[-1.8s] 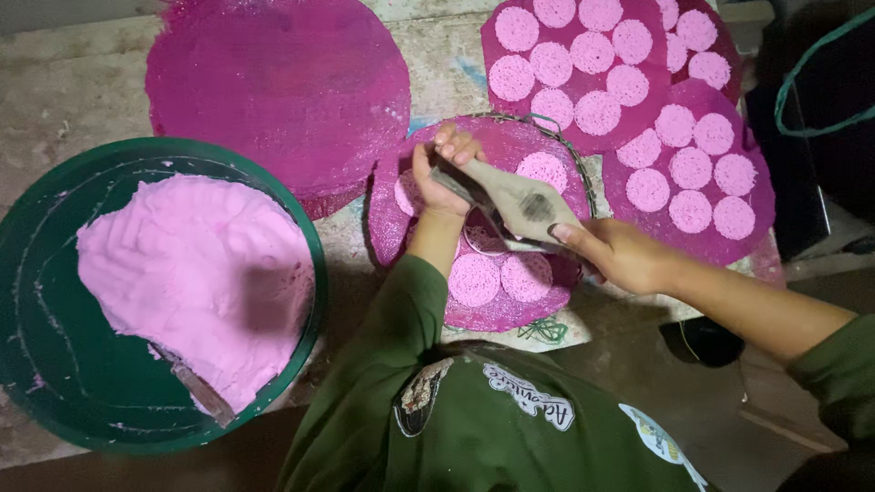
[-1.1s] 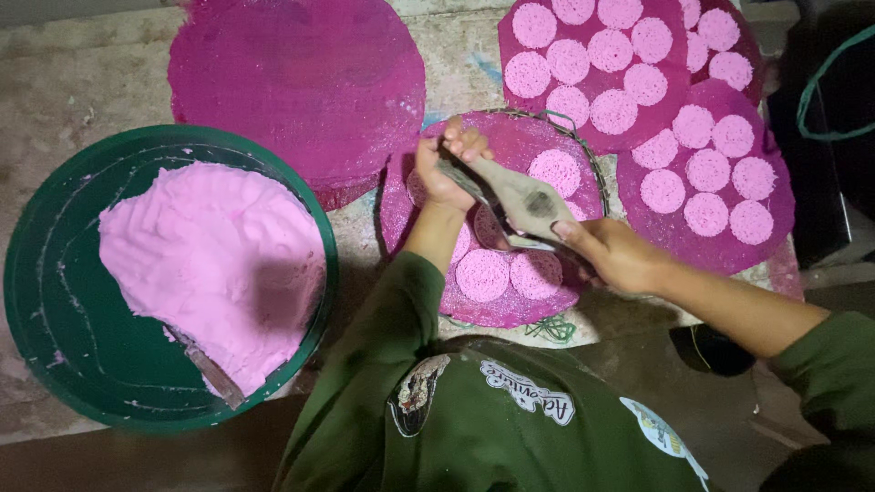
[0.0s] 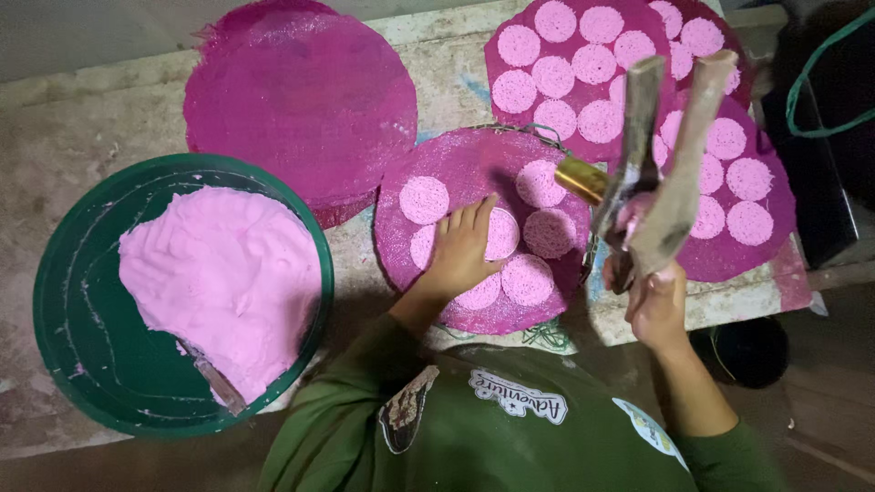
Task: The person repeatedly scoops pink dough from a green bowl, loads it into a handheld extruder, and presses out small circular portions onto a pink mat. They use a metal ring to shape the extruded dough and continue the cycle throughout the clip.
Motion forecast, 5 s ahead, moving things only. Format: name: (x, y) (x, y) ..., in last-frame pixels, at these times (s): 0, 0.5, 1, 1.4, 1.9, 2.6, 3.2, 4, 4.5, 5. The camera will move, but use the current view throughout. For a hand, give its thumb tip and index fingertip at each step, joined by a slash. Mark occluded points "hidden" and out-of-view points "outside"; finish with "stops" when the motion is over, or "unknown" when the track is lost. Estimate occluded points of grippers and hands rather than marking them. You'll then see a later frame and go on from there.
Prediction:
wooden dough press with brass nozzle: (645, 205) (712, 250) (696, 248) (634, 233) (647, 257) (504, 251) (472, 236) (477, 218) (486, 202) (523, 178)
thin shaping ring: (495, 234) (471, 162) (441, 177) (441, 177) (458, 235) (459, 244) (462, 255) stops
pink mesh mat on round woven tray: (484, 231) (484, 231) (491, 227) (498, 242) stops
left hand: (502, 266)/(488, 195) (488, 164)/(458, 102) (392, 188)/(395, 170) (430, 297)/(393, 270) (457, 270)/(429, 206) (378, 171)/(438, 166) (361, 191)/(393, 204) (372, 169)/(400, 184) (387, 149)/(414, 160) (465, 240)/(465, 196)
right hand: (670, 276)/(615, 252) (718, 315)/(670, 285) (697, 318)/(653, 272) (656, 307)/(611, 263) (665, 329)/(624, 278) (555, 252)/(554, 293) (503, 242)/(534, 263) (511, 227)/(537, 246) (524, 210)/(538, 222) (565, 206)/(568, 236)

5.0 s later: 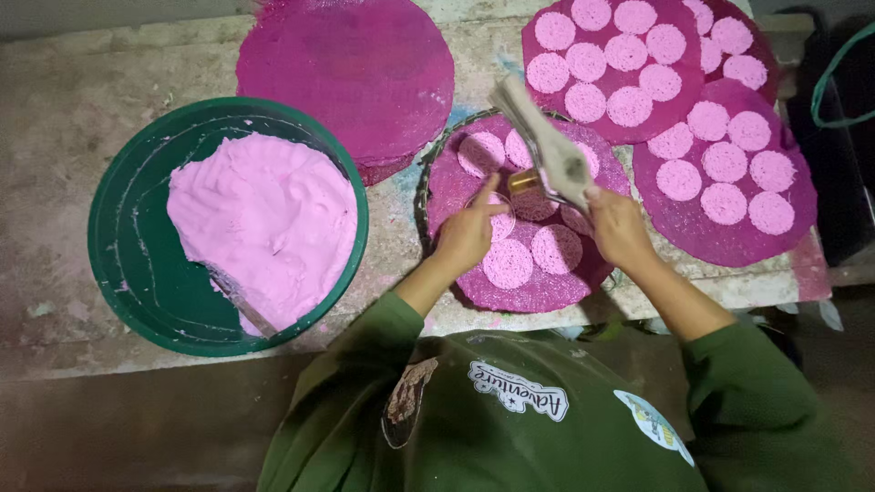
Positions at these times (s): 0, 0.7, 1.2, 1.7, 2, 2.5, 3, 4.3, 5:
wooden dough press with brass nozzle: (550, 159) (654, 212) (659, 212) (668, 218) (668, 219) (663, 219) (661, 219) (644, 219) (656, 227)
thin shaping ring: (491, 217) (488, 217) (487, 217) (482, 198) (467, 200) (480, 208) (477, 203) (432, 184) (432, 184)
left hand: (487, 219)/(491, 175) (475, 247)/(498, 215) (476, 249)/(480, 175) (476, 234)/(461, 155) (467, 229)/(444, 153) (480, 237)/(452, 171) (479, 227)/(442, 167) (455, 223)/(469, 194) (428, 213)/(429, 195)
right hand: (590, 186)/(589, 220) (675, 257)/(627, 262) (675, 261)/(623, 267) (681, 267)/(629, 272) (679, 269)/(630, 271) (675, 270)/(625, 273) (673, 269)/(622, 271) (659, 268)/(615, 266) (671, 274)/(622, 275)

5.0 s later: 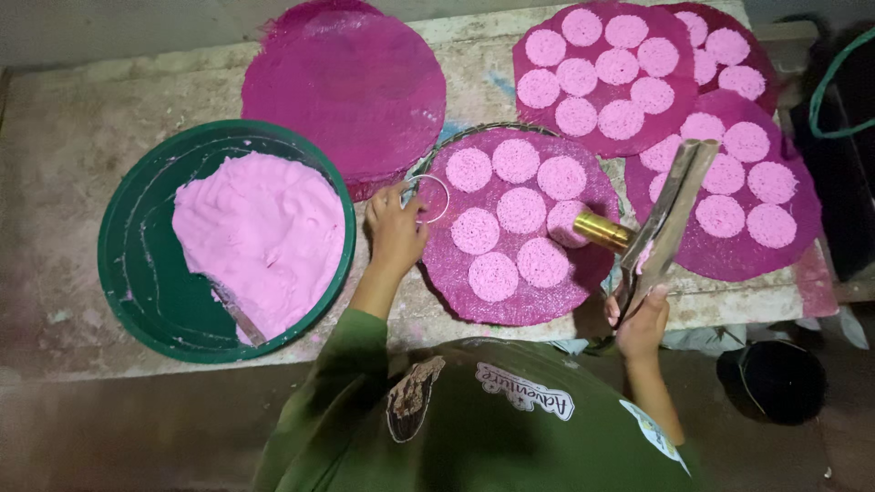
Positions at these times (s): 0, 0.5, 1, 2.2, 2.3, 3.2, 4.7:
wooden dough press with brass nozzle: (654, 239) (643, 234) (643, 234) (313, 340) (289, 322) (221, 274) (202, 253)
flat dough knife: (239, 317) (239, 317) (239, 317) hidden hidden hidden (300, 222)
pink dough disc: (474, 231) (474, 231) (474, 231) (474, 231) (477, 229) (499, 218) hidden
left hand: (425, 226)/(425, 208) (432, 221)/(430, 204) (439, 230)/(442, 223) (344, 364)/(360, 337) (335, 355)/(348, 326) (288, 308)/(269, 275) (219, 249)/(162, 233)
right hand: (668, 288)/(620, 288) (658, 284)/(613, 284) (662, 288)/(617, 289) (468, 326)/(480, 281) (408, 237)/(410, 214) (502, 221)/(500, 215) (365, 221)/(346, 213)

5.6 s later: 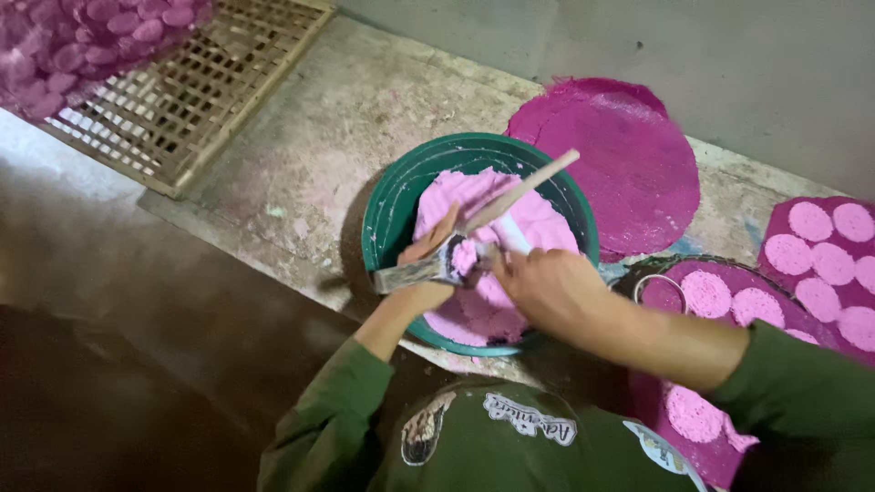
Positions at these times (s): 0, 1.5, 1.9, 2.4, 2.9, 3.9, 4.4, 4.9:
wooden dough press with brass nozzle: (462, 246) (435, 232) (318, 207) (581, 331) (652, 404) outside (723, 391) (680, 331)
thin shaping ring: (660, 298) (660, 298) (660, 298) (660, 298) (660, 298) (641, 334) (673, 352) (673, 352)
flat dough knife: (495, 256) (477, 261) (446, 274) (451, 287) (456, 300) stops
left hand: (471, 261)/(452, 205) (423, 229)/(410, 182) (357, 229)/(350, 220) (541, 360)/(558, 323) (631, 429)/(642, 401) (620, 316)/(616, 306) (667, 273)/(716, 287) (600, 238)/(617, 256)
right hand: (526, 285)/(503, 258) (521, 279)/(490, 250) (506, 298)/(476, 245) (691, 317)/(676, 226) (691, 462)/(764, 367) outside (799, 469)/(711, 444) (729, 367)/(725, 395)

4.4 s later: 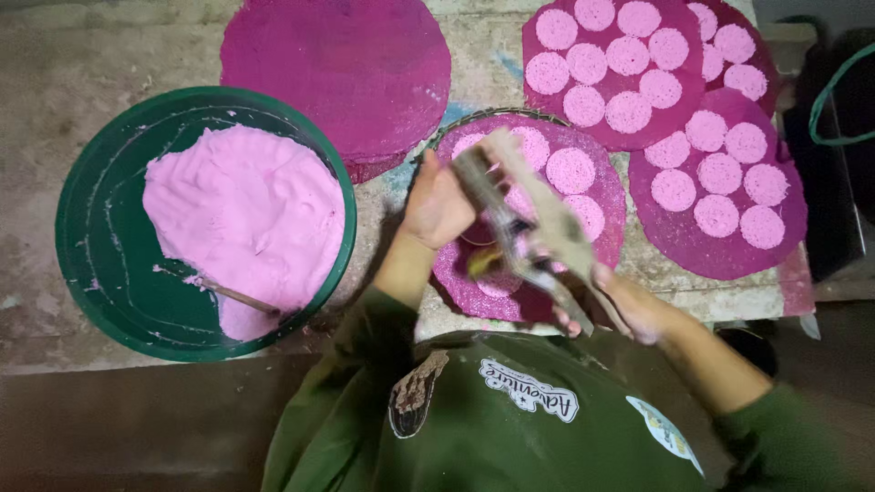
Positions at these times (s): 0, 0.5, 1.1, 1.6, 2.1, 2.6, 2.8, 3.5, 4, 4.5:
wooden dough press with brass nozzle: (530, 235) (488, 196) (498, 188) (493, 200) (498, 182) (537, 175) (613, 193) (667, 227) (671, 229) (432, 352)
thin shaping ring: (479, 225) (479, 225) (479, 225) (479, 225) (479, 225) (479, 225) (483, 218) (434, 187) stops
left hand: (433, 155)/(491, 141) (381, 144)/(403, 155) (408, 135)/(422, 146) (403, 150)/(420, 159) (409, 129)/(423, 142) (478, 222)/(454, 176) (497, 246)/(464, 186) (451, 211)/(411, 144) (414, 174)/(406, 171) (462, 331)/(459, 316)
right hand: (601, 268)/(549, 278) (530, 209)/(551, 229) (531, 204)/(549, 210) (530, 214)/(552, 246) (531, 199)/(547, 214) (592, 232)/(566, 236) (647, 261)/(596, 251) (686, 293)/(640, 265) (682, 295)/(636, 272) (522, 382)/(533, 318)

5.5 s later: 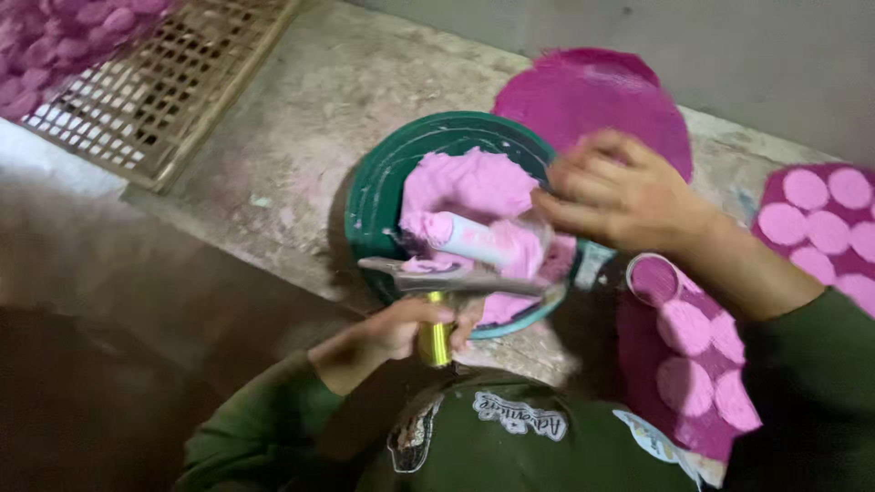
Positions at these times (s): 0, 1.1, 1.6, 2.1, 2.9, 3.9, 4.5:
wooden dough press with brass nozzle: (451, 273) (374, 226) (379, 227) (377, 222) (445, 248) (401, 216) (414, 197)
flat dough knife: hidden (433, 254) (456, 239) (552, 315) (487, 259) (477, 226) (477, 214)
left hand: (448, 315)/(480, 304) (397, 226)/(365, 204) (405, 223)/(381, 202) (404, 222)/(385, 202) (457, 260)/(462, 250) (434, 225)/(431, 200) (437, 216)/(414, 181)
right hand: (561, 213)/(539, 197) (445, 294)/(449, 270) (502, 240)/(482, 231) (605, 349)/(562, 313) (544, 274)/(536, 263) (547, 259)/(532, 233) (496, 236)/(484, 214)

